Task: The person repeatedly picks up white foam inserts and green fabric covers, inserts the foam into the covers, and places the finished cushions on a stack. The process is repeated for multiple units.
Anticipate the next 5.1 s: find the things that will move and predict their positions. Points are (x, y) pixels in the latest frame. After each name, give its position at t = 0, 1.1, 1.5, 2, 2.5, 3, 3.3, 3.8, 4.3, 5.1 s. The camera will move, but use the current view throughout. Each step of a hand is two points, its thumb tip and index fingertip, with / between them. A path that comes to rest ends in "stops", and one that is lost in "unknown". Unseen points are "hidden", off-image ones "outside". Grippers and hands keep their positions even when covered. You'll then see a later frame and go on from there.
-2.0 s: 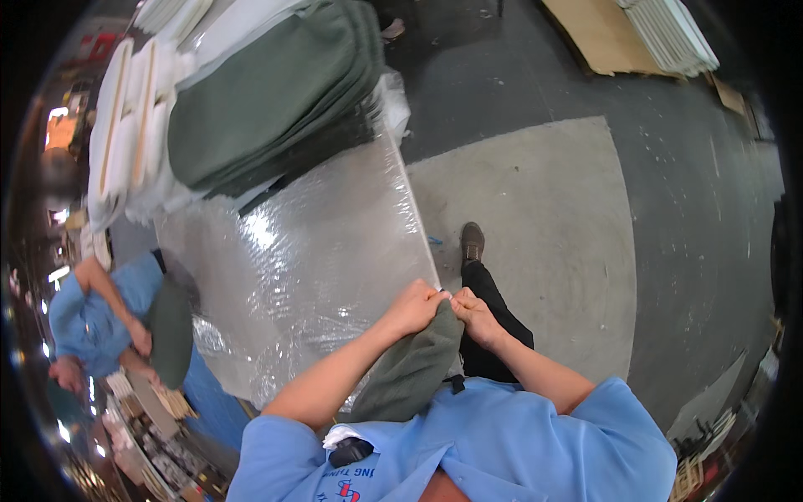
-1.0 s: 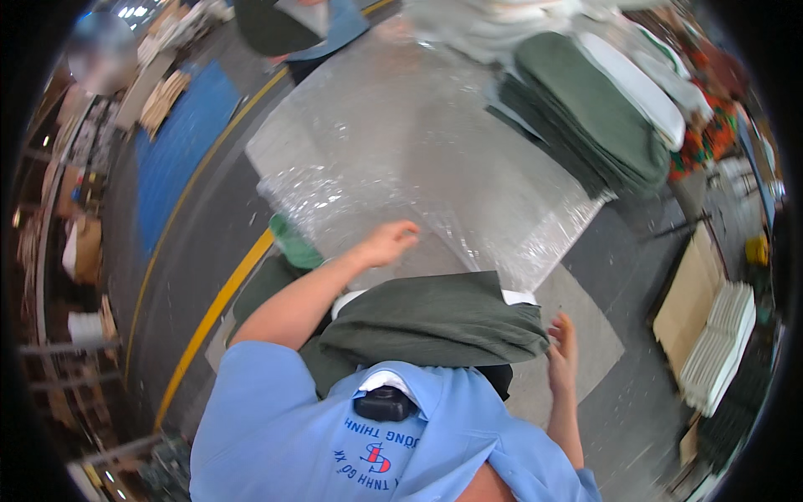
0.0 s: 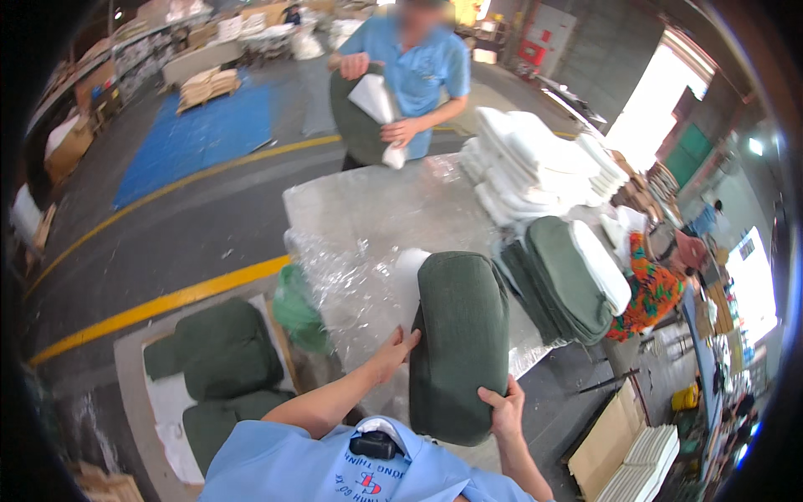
green fabric-covered cushion: (459, 346) (400, 418) (391, 430) (403, 429) (385, 425) (385, 430) (393, 425) (397, 427) (421, 435) (427, 442)
left hand: (419, 327)/(401, 327) (440, 380)/(425, 385) (451, 394)/(442, 389) (452, 400)/(451, 398) (444, 399)/(439, 395) (437, 414)/(449, 409) (437, 409)/(449, 402) (446, 396)/(441, 403) (471, 396)/(462, 397) (483, 400)/(480, 400)
right hand: (480, 393)/(488, 373) (503, 391)/(496, 392) (476, 403)/(478, 400) (470, 395)/(473, 398) (467, 395)/(467, 395) (448, 380)/(449, 393) (477, 363)/(465, 375) (467, 427)/(459, 419) (467, 424)/(460, 417) (464, 430)/(457, 425)

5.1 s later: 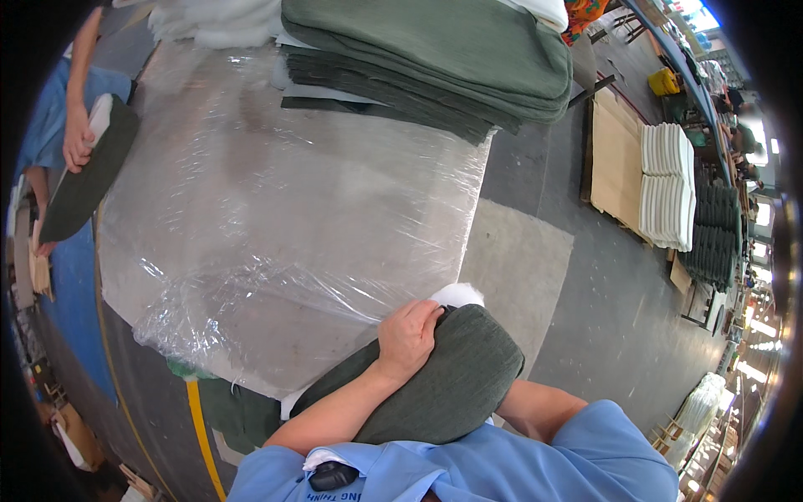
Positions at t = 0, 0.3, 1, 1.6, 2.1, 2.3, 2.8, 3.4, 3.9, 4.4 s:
green fabric-covered cushion: (420, 383) (421, 381) (417, 379) (413, 380) (408, 392) (412, 382) (396, 373) (402, 375) (406, 383) (409, 385)
left hand: (439, 310)/(436, 309) (446, 305)/(441, 304) (454, 316)/(455, 312) (450, 340)/(455, 330) (444, 349)/(455, 335) (443, 342)/(452, 328) (457, 313)/(453, 307) (462, 319)/(463, 311) (448, 327)/(455, 318) (448, 316)/(443, 308)
right hand: (451, 332)/(440, 323) (453, 331)/(441, 323) (471, 317)/(463, 311) (504, 280)/(475, 287) (444, 294)/(441, 304) (497, 256)/(467, 267) (486, 283)/(465, 289) (475, 276)/(469, 277) (479, 292)/(472, 294) (461, 306)/(463, 302)

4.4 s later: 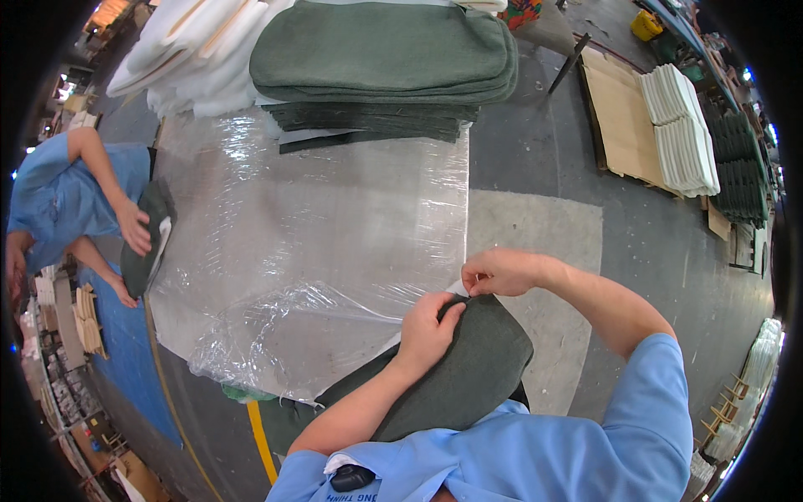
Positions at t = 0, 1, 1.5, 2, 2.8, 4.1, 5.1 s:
green fabric-covered cushion: (433, 376) (438, 369) (438, 366) (438, 376) (408, 366) (415, 379) (434, 357)
left hand: (459, 305)/(455, 298) (473, 282)/(468, 280) (497, 291)/(487, 285) (492, 297)/(481, 298) (390, 446)/(398, 444) (428, 382)/(403, 318) (455, 294)/(444, 288)
right hand: (473, 294)/(475, 290) (474, 292)/(474, 295) (505, 289)/(505, 294) (490, 303)/(487, 309) (484, 299)/(483, 301) (454, 315)/(446, 324) (464, 308)/(459, 310)

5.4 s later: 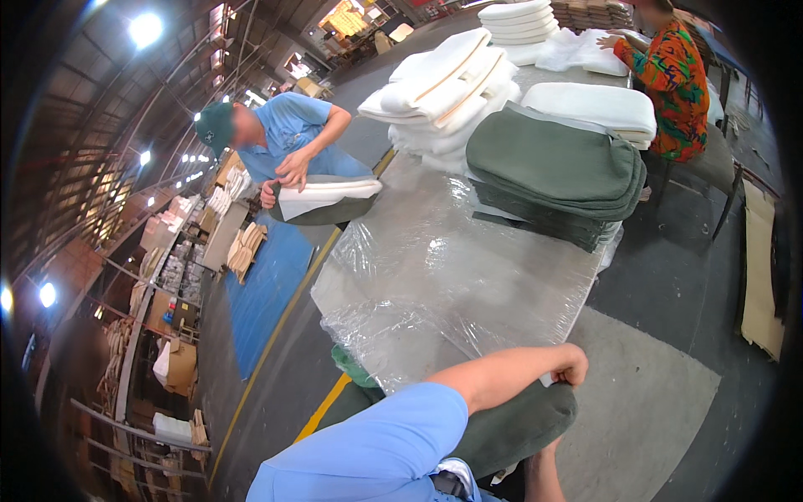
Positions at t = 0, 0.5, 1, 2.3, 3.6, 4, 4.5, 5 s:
green fabric-covered cushion: (508, 427) (512, 438) (520, 449) (512, 467) (490, 393) (499, 403) stops
left hand: (566, 391)/(564, 391) (567, 386)/(557, 386) (584, 403)/(574, 406) (563, 409)/(554, 414) (456, 374)/(451, 371) (459, 387)/(454, 393) (454, 377)/(450, 387) (421, 435)/(428, 430)
right hand: (551, 398)/(546, 393) (565, 398)/(555, 395) (576, 415)/(559, 410) (541, 424)/(544, 425) (541, 328)/(554, 328) (506, 344)/(515, 338) (507, 342)/(519, 337) (563, 293)/(573, 283)

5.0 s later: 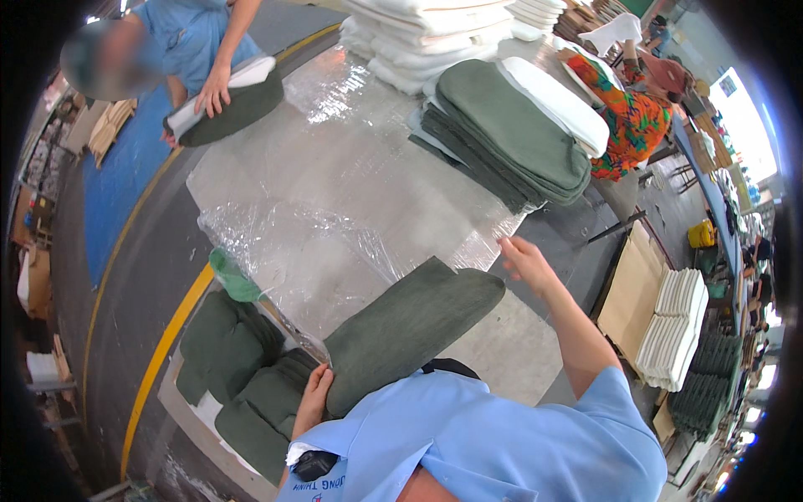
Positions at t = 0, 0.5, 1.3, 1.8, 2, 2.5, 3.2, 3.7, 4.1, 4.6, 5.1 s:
green fabric-covered cushion: (408, 329) (408, 239) (351, 345) (372, 345) (375, 352) (373, 350) (371, 354) (365, 349) (363, 345) (367, 340) (367, 340)
left hand: (331, 368)/(333, 362) (369, 351)/(339, 317) (276, 350)/(280, 346) (291, 355)/(291, 358) (291, 354)/(288, 360) (300, 323)/(294, 329) (343, 316)/(335, 310) (325, 301)/(314, 308) (319, 296)/(310, 294) (327, 359)/(329, 336) (273, 332)/(286, 337)
right hand: (494, 244)/(496, 236) (443, 264)/(463, 229) (389, 374)/(366, 345) (445, 302)/(454, 313) (445, 303)/(458, 318) (422, 286)/(435, 281) (382, 295)/(384, 289) (383, 282)/(389, 283) (376, 284)/(378, 276) (377, 352)/(376, 323) (441, 298)/(450, 291)

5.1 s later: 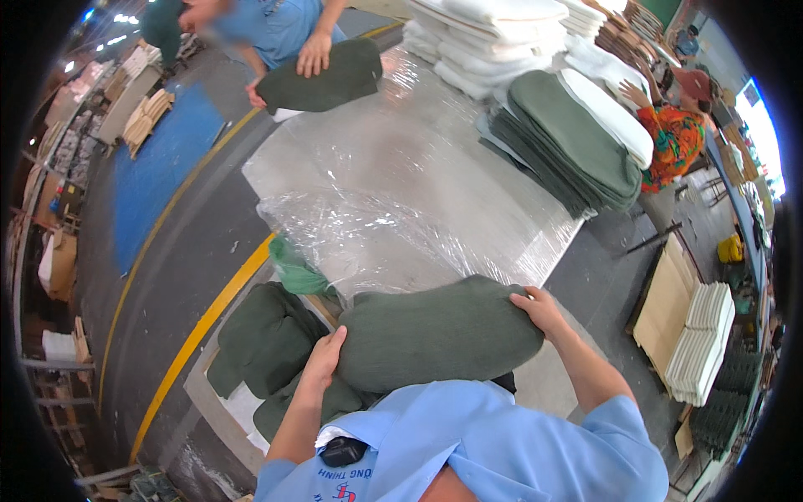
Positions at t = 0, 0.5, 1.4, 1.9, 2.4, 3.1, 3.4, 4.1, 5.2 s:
green fabric-covered cushion: (439, 334) (421, 276) (453, 264) (439, 270) (451, 267) (431, 236) (429, 224) (409, 276) (466, 256)
left hand: (341, 323)/(351, 329) (329, 179)/(357, 182) (386, 169)/(410, 165) (387, 208)/(408, 206) (437, 266)/(450, 268) (395, 190)/(414, 196) (397, 156)/(414, 178) (284, 308)/(297, 300) (469, 165)/(474, 145)
right hand: (513, 295)/(517, 289) (469, 380)/(483, 344) (407, 186)/(400, 183) (402, 197)/(401, 202) (422, 192)/(423, 197) (425, 213)/(419, 214) (423, 212)/(416, 210) (515, 239)/(486, 245) (489, 177)/(489, 173)

